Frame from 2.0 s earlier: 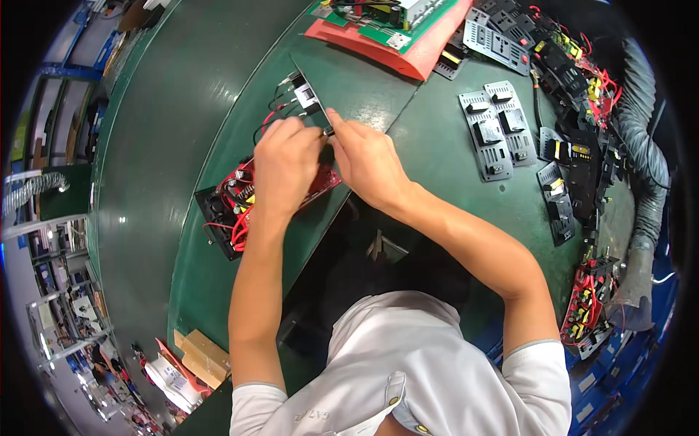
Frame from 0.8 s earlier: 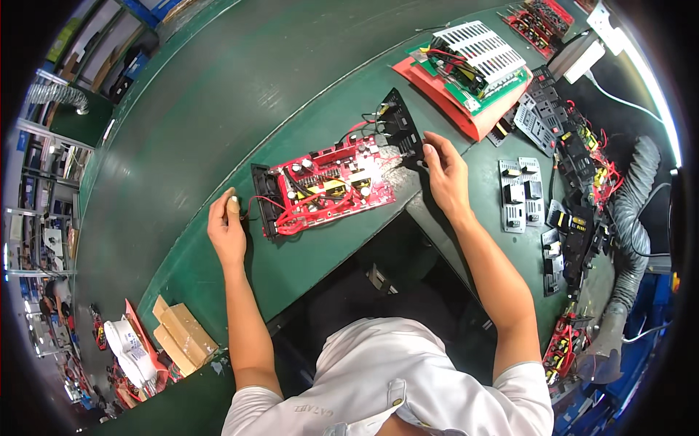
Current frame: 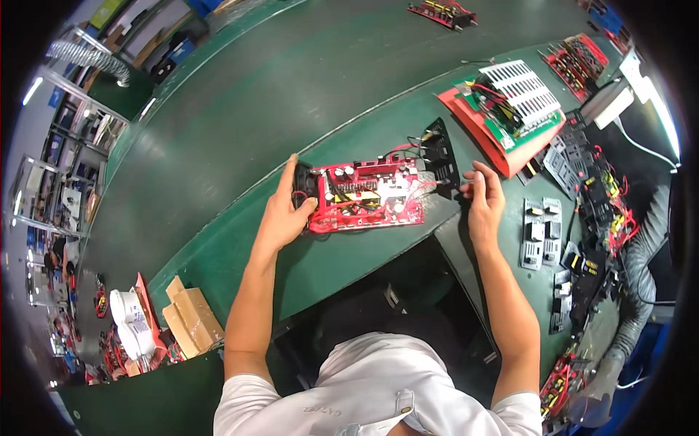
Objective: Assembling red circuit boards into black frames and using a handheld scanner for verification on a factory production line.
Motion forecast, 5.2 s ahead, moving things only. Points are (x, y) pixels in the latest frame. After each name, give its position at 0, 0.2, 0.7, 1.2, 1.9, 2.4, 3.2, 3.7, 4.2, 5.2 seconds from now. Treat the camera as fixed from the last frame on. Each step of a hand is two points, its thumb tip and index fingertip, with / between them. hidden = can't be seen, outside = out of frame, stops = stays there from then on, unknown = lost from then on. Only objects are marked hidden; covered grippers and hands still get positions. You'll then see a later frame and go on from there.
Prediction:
red circuit board: (360, 197) (329, 144) (192, 179) stops
black socket end panel: (440, 158) (400, 132) (221, 117) stops
red circuit board: (442, 13) (442, 13) (442, 13) (442, 13) (442, 13) (442, 13) (442, 13) (442, 13) (376, 34) (353, 217)
black socket end panel: (532, 233) (532, 233) (532, 233) (532, 233) (532, 233) (532, 225) (446, 174) (451, 157) (443, 159) (453, 164)
left hand: (312, 197)/(290, 154) (275, 152)/(259, 126) (198, 120)/(176, 112) (316, 133)/(304, 114) (323, 154)/(314, 137) (337, 156)/(329, 142) (336, 152)/(333, 142) (386, 62)/(380, 44) (375, 43)/(373, 29) (290, 216)/(307, 203)
right hand: (478, 173)/(472, 163) (473, 173)/(468, 163) (440, 170)/(449, 155) (570, 322)/(585, 311) (518, 254)/(545, 232) (531, 233)/(553, 212) (459, 167)/(440, 155) (439, 176)/(463, 150) (431, 176)/(451, 151) (446, 167)/(452, 149)

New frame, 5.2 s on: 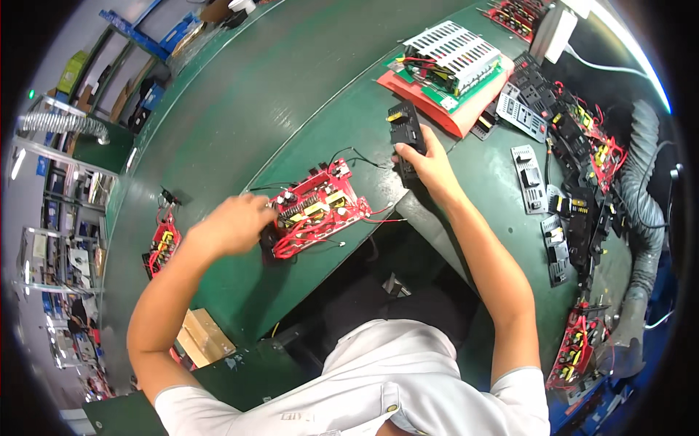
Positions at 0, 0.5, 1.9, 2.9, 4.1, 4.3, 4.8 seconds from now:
black socket end panel: (406, 140) (404, 136) (378, 150) (373, 149) (369, 144) (369, 145) (371, 152)
left hand: (265, 222)/(278, 208) (348, 155)/(357, 147) (352, 147)/(352, 140) (350, 147)/(353, 135) (340, 143)/(343, 142) (345, 145)/(348, 143) (352, 144)/(351, 143)
right hand: (398, 144)/(403, 126) (401, 134)/(401, 120) (377, 144)/(370, 129) (365, 160)/(375, 127) (368, 155)/(362, 136) (368, 155)/(363, 135) (366, 162)/(368, 139)

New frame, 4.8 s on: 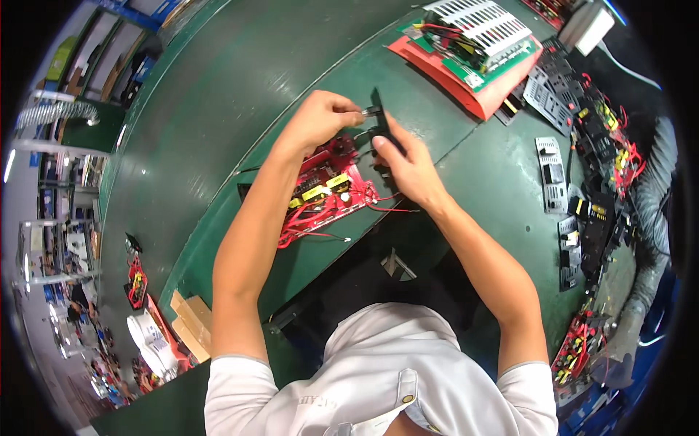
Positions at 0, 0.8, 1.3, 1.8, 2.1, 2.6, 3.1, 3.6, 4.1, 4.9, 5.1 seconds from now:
left hand: (359, 117)/(358, 116) (278, 114)/(284, 106) (355, 150)/(354, 140) (356, 149)/(358, 146) (332, 158)/(337, 138) (338, 116)/(338, 103) (345, 130)/(351, 123) (348, 118)/(349, 107) (352, 113)/(351, 109) (358, 185)/(360, 179) (367, 187)/(368, 184)
right hand: (376, 140)/(378, 113) (384, 125)/(378, 112) (381, 125)/(369, 125) (371, 135)/(377, 110) (373, 135)/(376, 109) (373, 138)/(377, 105) (370, 140)/(377, 101) (366, 144)/(374, 95) (369, 143)/(376, 95) (416, 206)/(418, 199) (422, 178)/(424, 178)

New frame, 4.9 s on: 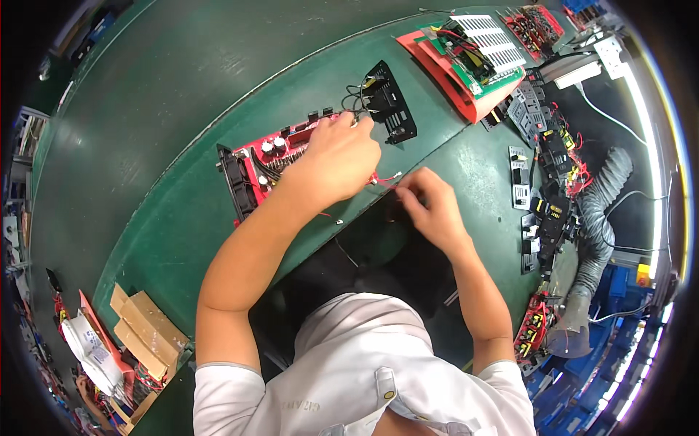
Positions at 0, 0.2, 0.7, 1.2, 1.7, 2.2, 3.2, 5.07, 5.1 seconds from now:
left hand: (351, 164)/(353, 157) (358, 167)/(357, 164) (343, 139)/(342, 131) (357, 156)/(365, 131) (372, 133)/(365, 138) (397, 166)/(402, 146) (368, 129)/(373, 121) (376, 148)/(386, 134) (377, 148)/(387, 134)
right hand: (404, 191)/(406, 185) (413, 164)/(414, 165) (398, 183)/(397, 174) (397, 145)/(390, 146) (399, 183)/(393, 153) (408, 151)/(399, 147) (393, 131)/(407, 109) (395, 138)/(390, 147) (395, 138)/(390, 148)

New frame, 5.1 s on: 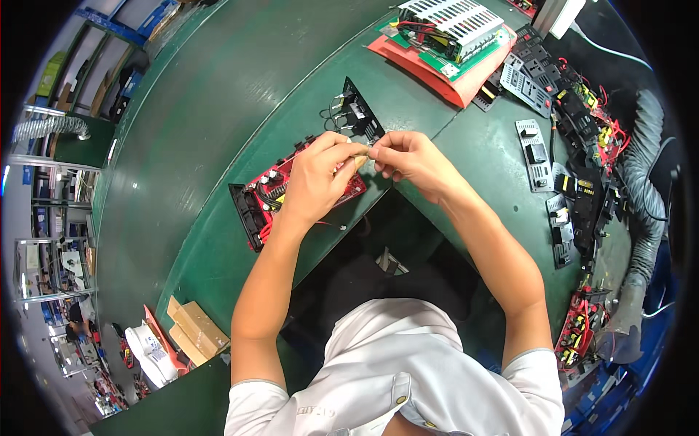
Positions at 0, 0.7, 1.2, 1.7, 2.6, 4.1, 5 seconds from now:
black socket end panel: (360, 112) (360, 112) (360, 112) (360, 112) (363, 116) (356, 120) (369, 129)
left hand: (354, 163)/(360, 148) (338, 177)/(336, 153) (368, 171)/(370, 162) (371, 174)/(370, 163) (359, 165)/(356, 154) (356, 155)/(356, 147) (248, 179)/(228, 158)
right hand: (370, 150)/(371, 159) (417, 149)/(418, 153) (385, 161)/(385, 169) (385, 163)/(385, 171) (385, 144)/(392, 131) (375, 154)/(369, 123) (381, 156)/(382, 133)

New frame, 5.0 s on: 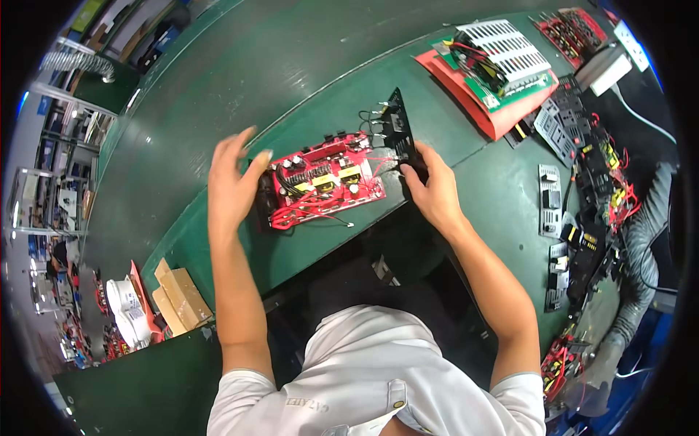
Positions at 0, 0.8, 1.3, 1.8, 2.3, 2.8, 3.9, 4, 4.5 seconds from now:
red circuit board: (322, 183) (322, 179) (339, 173) (321, 179) (321, 170) (317, 172) (317, 175) (321, 176) (251, 106)
black socket end panel: (402, 136) (406, 131) (436, 119) (421, 127) (402, 132) (402, 132) (402, 132) (402, 132) (301, 69)
left hand: (272, 156)/(255, 130) (279, 193)/(269, 157) (303, 183)/(291, 144) (286, 185)/(278, 149) (311, 202)/(319, 170) (309, 188)/(308, 177) (268, 176)/(251, 142) (275, 188)/(255, 149) (229, 110)/(221, 92)
right hand: (407, 165)/(413, 143) (423, 156)/(433, 132) (460, 151)/(460, 136) (444, 159)/(447, 140) (355, 216)/(351, 174) (327, 181)/(328, 169) (429, 178)/(424, 164) (453, 185)/(449, 171) (474, 202)/(474, 196)

